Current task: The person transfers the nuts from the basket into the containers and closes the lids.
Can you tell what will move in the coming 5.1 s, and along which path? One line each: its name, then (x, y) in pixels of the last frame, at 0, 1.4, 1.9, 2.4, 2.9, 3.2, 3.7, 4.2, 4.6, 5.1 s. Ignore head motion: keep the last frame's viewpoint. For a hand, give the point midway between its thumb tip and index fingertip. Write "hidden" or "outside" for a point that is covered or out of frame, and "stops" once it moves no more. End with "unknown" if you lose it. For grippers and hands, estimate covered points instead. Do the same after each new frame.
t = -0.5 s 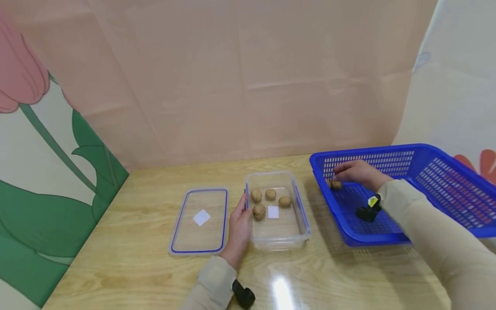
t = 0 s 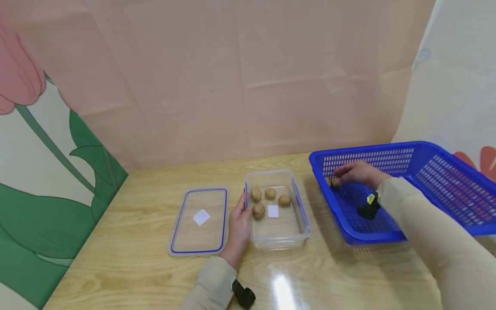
round brown walnut: (336, 183) (339, 170) (340, 160) (321, 154) (299, 161) (287, 171) (270, 188) (261, 199) (258, 203) (281, 220)
right hand: (344, 179) (346, 170) (346, 159) (330, 153) (306, 160) (294, 170) (277, 186) (270, 197) (268, 199) (277, 189)

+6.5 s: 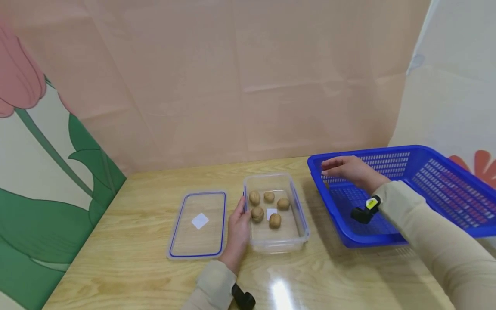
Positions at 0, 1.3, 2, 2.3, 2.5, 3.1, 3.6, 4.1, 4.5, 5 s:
round brown walnut: (326, 185) (327, 183) (325, 171) (324, 162) (320, 159) (299, 159) (278, 175) (265, 192) (261, 201) (259, 237)
right hand: (331, 169) (334, 187) (332, 173) (332, 162) (330, 158) (309, 160) (286, 174) (274, 191) (271, 201) (273, 196)

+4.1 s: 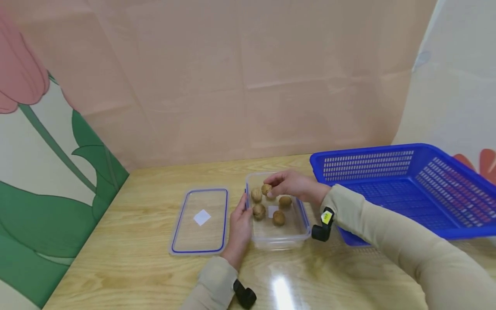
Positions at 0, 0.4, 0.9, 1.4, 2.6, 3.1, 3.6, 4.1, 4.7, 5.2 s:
round brown walnut: (267, 189) (262, 199) (261, 236) stops
clear plastic lid with blue seal: (201, 220) (201, 220) (201, 220) (201, 220) (198, 221) (192, 226) (211, 215) (266, 199) (269, 173) (271, 174)
left hand: (256, 200) (257, 200) (257, 200) (227, 187) (183, 216) (174, 223) (190, 213) (238, 196) (245, 174) (237, 183)
right hand: (275, 189) (272, 199) (274, 193) (258, 177) (236, 213) (230, 213) (252, 203) (306, 193) (316, 175) (321, 179)

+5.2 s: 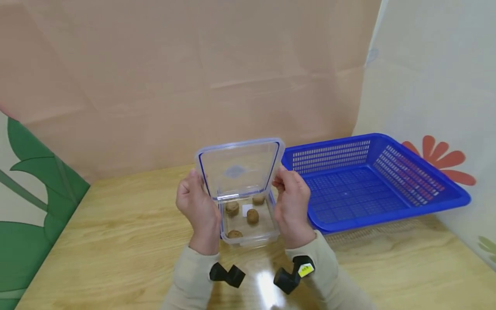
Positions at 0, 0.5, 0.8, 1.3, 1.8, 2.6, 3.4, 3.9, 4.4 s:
clear plastic lid with blue seal: (239, 170) (243, 184) (237, 194) (247, 201) (249, 203) stops
left hand: (204, 182) (206, 185) (209, 198) (224, 207) (228, 208) stops
right hand: (289, 172) (289, 177) (282, 186) (289, 197) (289, 199) (289, 202) (288, 203) (287, 197) (285, 198)

